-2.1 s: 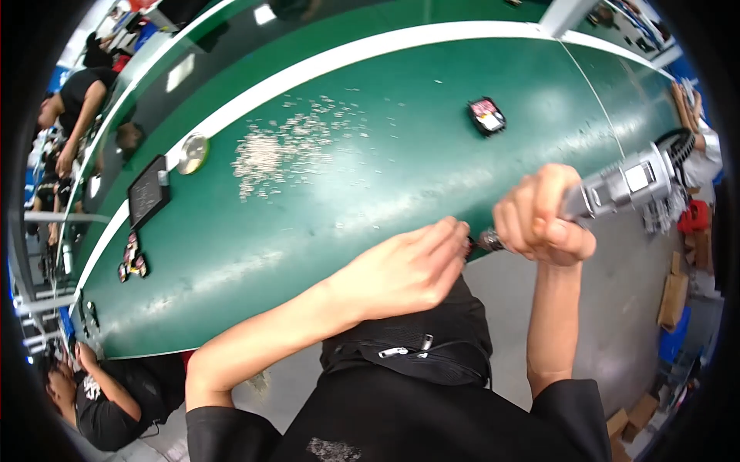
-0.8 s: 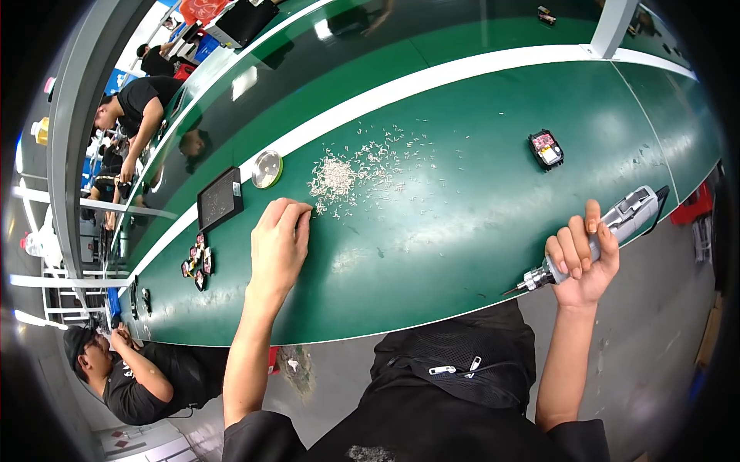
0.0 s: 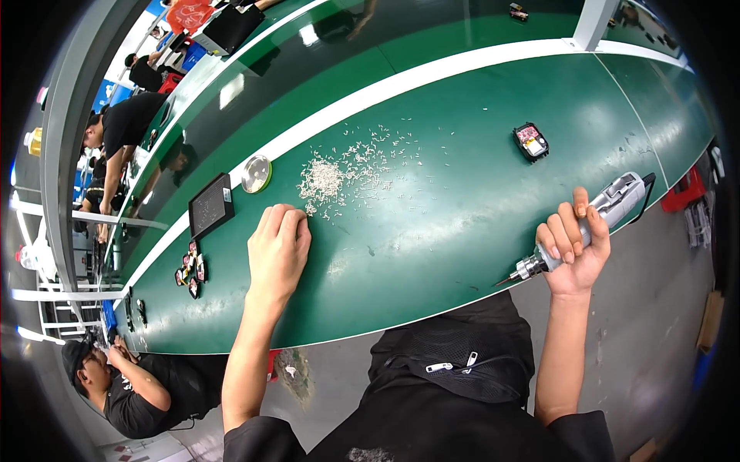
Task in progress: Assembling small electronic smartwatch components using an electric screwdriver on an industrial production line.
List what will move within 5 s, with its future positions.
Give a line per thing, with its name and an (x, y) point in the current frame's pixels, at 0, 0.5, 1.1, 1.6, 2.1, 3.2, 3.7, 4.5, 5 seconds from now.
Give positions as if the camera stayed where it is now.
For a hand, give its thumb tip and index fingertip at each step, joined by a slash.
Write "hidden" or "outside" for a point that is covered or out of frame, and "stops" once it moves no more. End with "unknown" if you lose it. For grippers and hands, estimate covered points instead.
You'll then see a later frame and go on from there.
gray electric screwdriver: (584, 228) (585, 229) (579, 248) (570, 271) (561, 282) (580, 233) (586, 232) (585, 253) (550, 283)
open black smartwatch case: hidden hidden hidden hidden hidden (499, 17) (476, 15) (502, 186) (510, 234)
left hand: (303, 222)/(301, 218) (307, 215)/(308, 207) (306, 215)/(306, 207) (414, 305)/(426, 318) (429, 314)/(446, 330) (426, 130)/(412, 157) (466, 38)/(457, 21) (455, 225)/(486, 196) (470, 256)/(489, 229)

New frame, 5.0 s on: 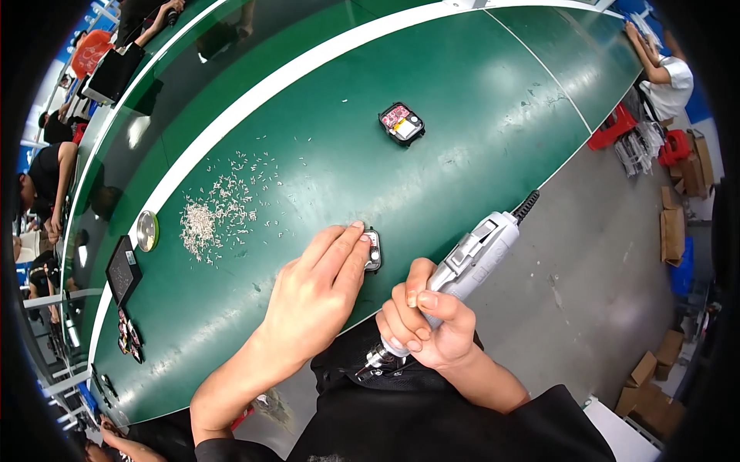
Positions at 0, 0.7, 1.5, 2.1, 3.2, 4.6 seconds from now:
gray electric screwdriver: (445, 283) (448, 274) (513, 223) (467, 203) (501, 228) (466, 218)
open black smartwatch case: (370, 249) (383, 253) (385, 263) (383, 261) (167, 337) (107, 377)
left hand: (354, 268)/(364, 236) (377, 288)/(387, 256) (372, 304)/(383, 271) (374, 302)/(383, 274) (215, 336)/(191, 316) (177, 295)/(187, 308)
right hand: (426, 294)/(419, 302) (418, 289)/(414, 295) (562, 208)/(527, 219) (497, 171)/(471, 192) (530, 232)/(520, 227) (469, 197)/(462, 209)

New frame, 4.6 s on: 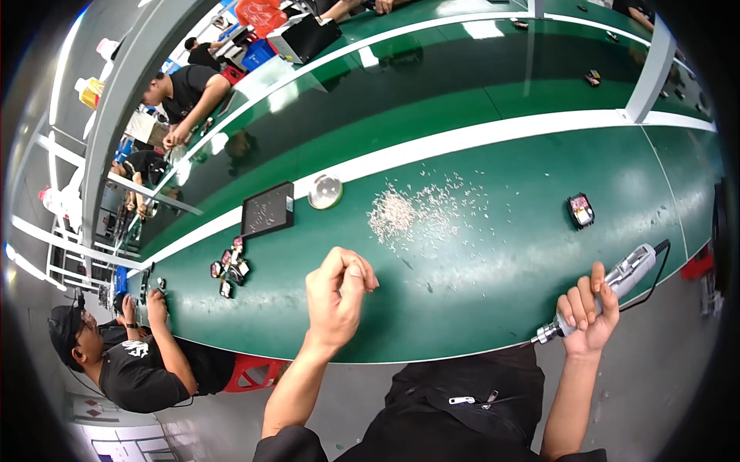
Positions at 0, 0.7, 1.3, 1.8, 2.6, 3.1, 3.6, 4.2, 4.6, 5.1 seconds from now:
gray electric screwdriver: (601, 296) (601, 327) (598, 333) (609, 331) (618, 304) (627, 286) (633, 284) (616, 311) (580, 339) (592, 330)
open black smartwatch case: hidden hidden hidden hidden (564, 82) (564, 82) (570, 153) (551, 288) (556, 301) (554, 312)
left hand: (362, 261)/(363, 275) (481, 351)/(481, 359) (485, 348)/(494, 372) (506, 350)/(498, 357) (484, 265)/(487, 272) (553, 100)/(549, 83) (543, 90)/(552, 70) (529, 300)/(551, 267) (539, 319)/(547, 299) (528, 329)/(547, 307)
right hand: (609, 281)/(601, 289) (641, 301)/(626, 307) (640, 305)/(624, 311) (637, 315)/(622, 319) (630, 287)/(623, 293) (621, 281)/(616, 286) (629, 283)/(620, 287) (624, 295)/(618, 300) (585, 321)/(582, 328) (580, 324)/(575, 330)

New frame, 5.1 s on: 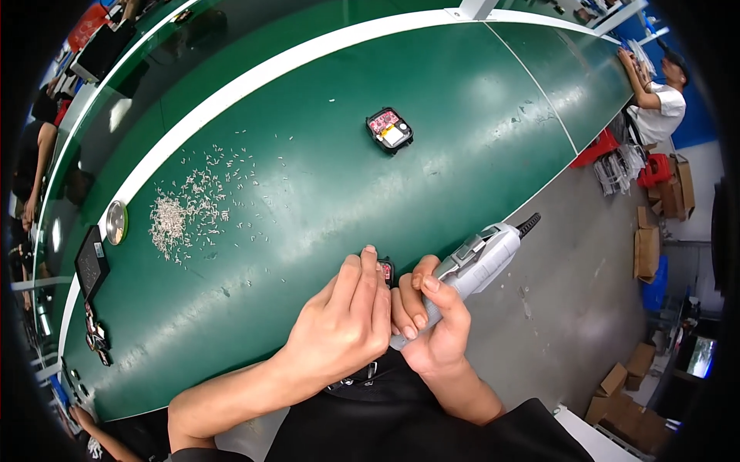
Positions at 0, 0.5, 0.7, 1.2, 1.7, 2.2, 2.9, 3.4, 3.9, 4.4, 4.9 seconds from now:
gray electric screwdriver: (451, 280) (527, 236) (499, 221) (474, 215) (471, 228) (539, 280) (460, 292) (493, 296) (595, 272) (538, 237) (428, 239)
open black smartwatch case: (390, 128) (390, 128) (390, 128) (390, 128) (390, 128) (390, 128) (390, 128) (390, 131) (392, 254) (341, 269) (348, 286)
open black smartwatch case: (384, 274) (384, 280) (387, 279) (383, 277) (386, 278) (324, 313) (113, 335) stops
left hand: (363, 299)/(374, 268) (356, 303)/(366, 272) (359, 308)/(366, 274) (363, 312)/(366, 275) (356, 308)/(366, 274) (304, 333)/(304, 299) (200, 251)/(186, 184) (393, 149)/(381, 97) (378, 278)/(394, 238) (342, 297)/(340, 263) (339, 307)/(334, 280)
right hand: (431, 277)/(426, 286) (568, 211)/(526, 220) (540, 185)/(493, 203) (508, 190)/(472, 209) (427, 246)/(429, 237) (633, 274)/(534, 264) (516, 274)/(416, 298) (542, 291)/(449, 291) (588, 278)/(562, 273) (572, 230)/(539, 228) (479, 217)/(431, 227)

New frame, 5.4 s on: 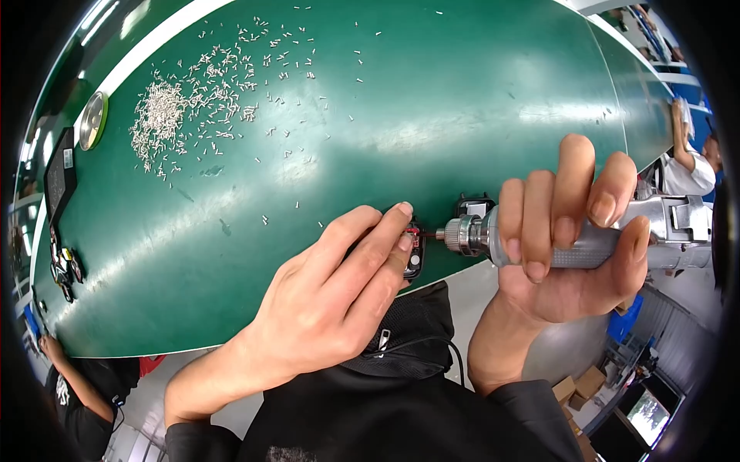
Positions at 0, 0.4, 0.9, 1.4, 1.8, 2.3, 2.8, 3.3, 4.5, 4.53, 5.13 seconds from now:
gray electric screwdriver: (584, 234) (610, 232) (625, 251) (648, 271) (622, 295) (611, 301) (612, 294) (614, 301) (661, 259) (661, 256) (647, 231)
open black smartwatch case: (410, 251) (411, 249) (411, 249) (410, 245) (432, 129) (442, 54) stops
open black smartwatch case: (475, 209) (475, 209) (475, 209) (475, 209) (475, 209) (483, 221) (457, 192) (460, 195) (487, 226) stops
left hand: (386, 275)/(402, 240) (388, 264)/(389, 246) (392, 272)/(407, 236) (389, 270)/(406, 238) (403, 154)/(438, 111) (434, 246)/(491, 229) (429, 243)/(459, 189) (444, 325)/(452, 320) (458, 248)/(474, 209) (457, 252)/(468, 213) (453, 258)/(477, 216)
right hand: (657, 228)/(603, 220) (610, 236)/(549, 206) (620, 245)/(568, 229) (699, 286)/(677, 264) (650, 290)/(635, 281) (626, 297)/(615, 290) (618, 285)/(610, 283) (637, 291)/(624, 289) (680, 250)/(657, 233) (682, 246)/(656, 228) (669, 217)/(634, 203)

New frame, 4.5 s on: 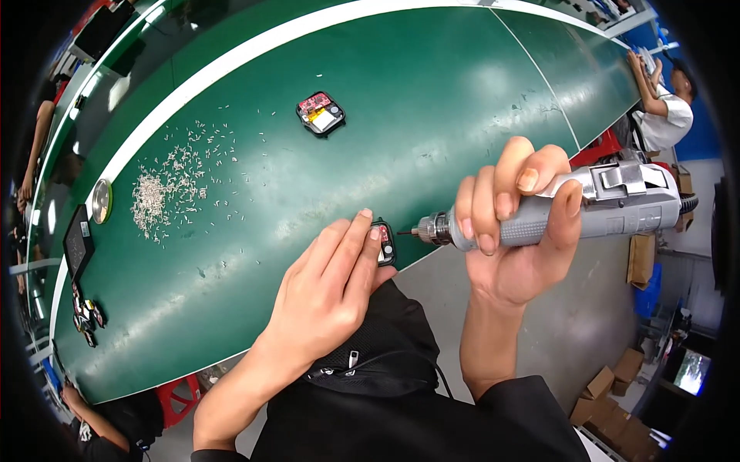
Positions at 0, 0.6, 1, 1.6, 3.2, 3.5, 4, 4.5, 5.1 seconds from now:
gray electric screwdriver: (555, 211) (510, 193) (498, 176) (506, 189) (614, 269) (608, 282) (574, 245) (462, 180) (465, 199)
open black smartwatch case: (320, 114) (320, 114) (320, 114) (320, 114) (475, 122) (538, 94) (605, 70) stops
open black smartwatch case: (382, 243) (383, 246) (385, 247) (385, 247) (477, 126) (527, 97) (586, 66) stops
open black smartwatch case: hidden hidden hidden hidden (241, 22) (241, 22) (241, 22) (241, 22) (229, 34)
left hand: (377, 268)/(368, 234) (377, 274)/(376, 235) (376, 273)/(375, 236) (380, 271)/(375, 236) (477, 146)/(508, 126) (565, 103)/(580, 77) (445, 121)/(473, 87) (198, 91)/(188, 82) (234, 44)/(225, 21)
right hand: (589, 188)/(531, 184) (539, 165)/(479, 172) (454, 143)/(427, 158) (455, 155)/(442, 177) (606, 258)/(595, 256) (605, 264)/(595, 265) (570, 233)/(554, 235) (493, 140)/(469, 148) (487, 173)/(464, 185)

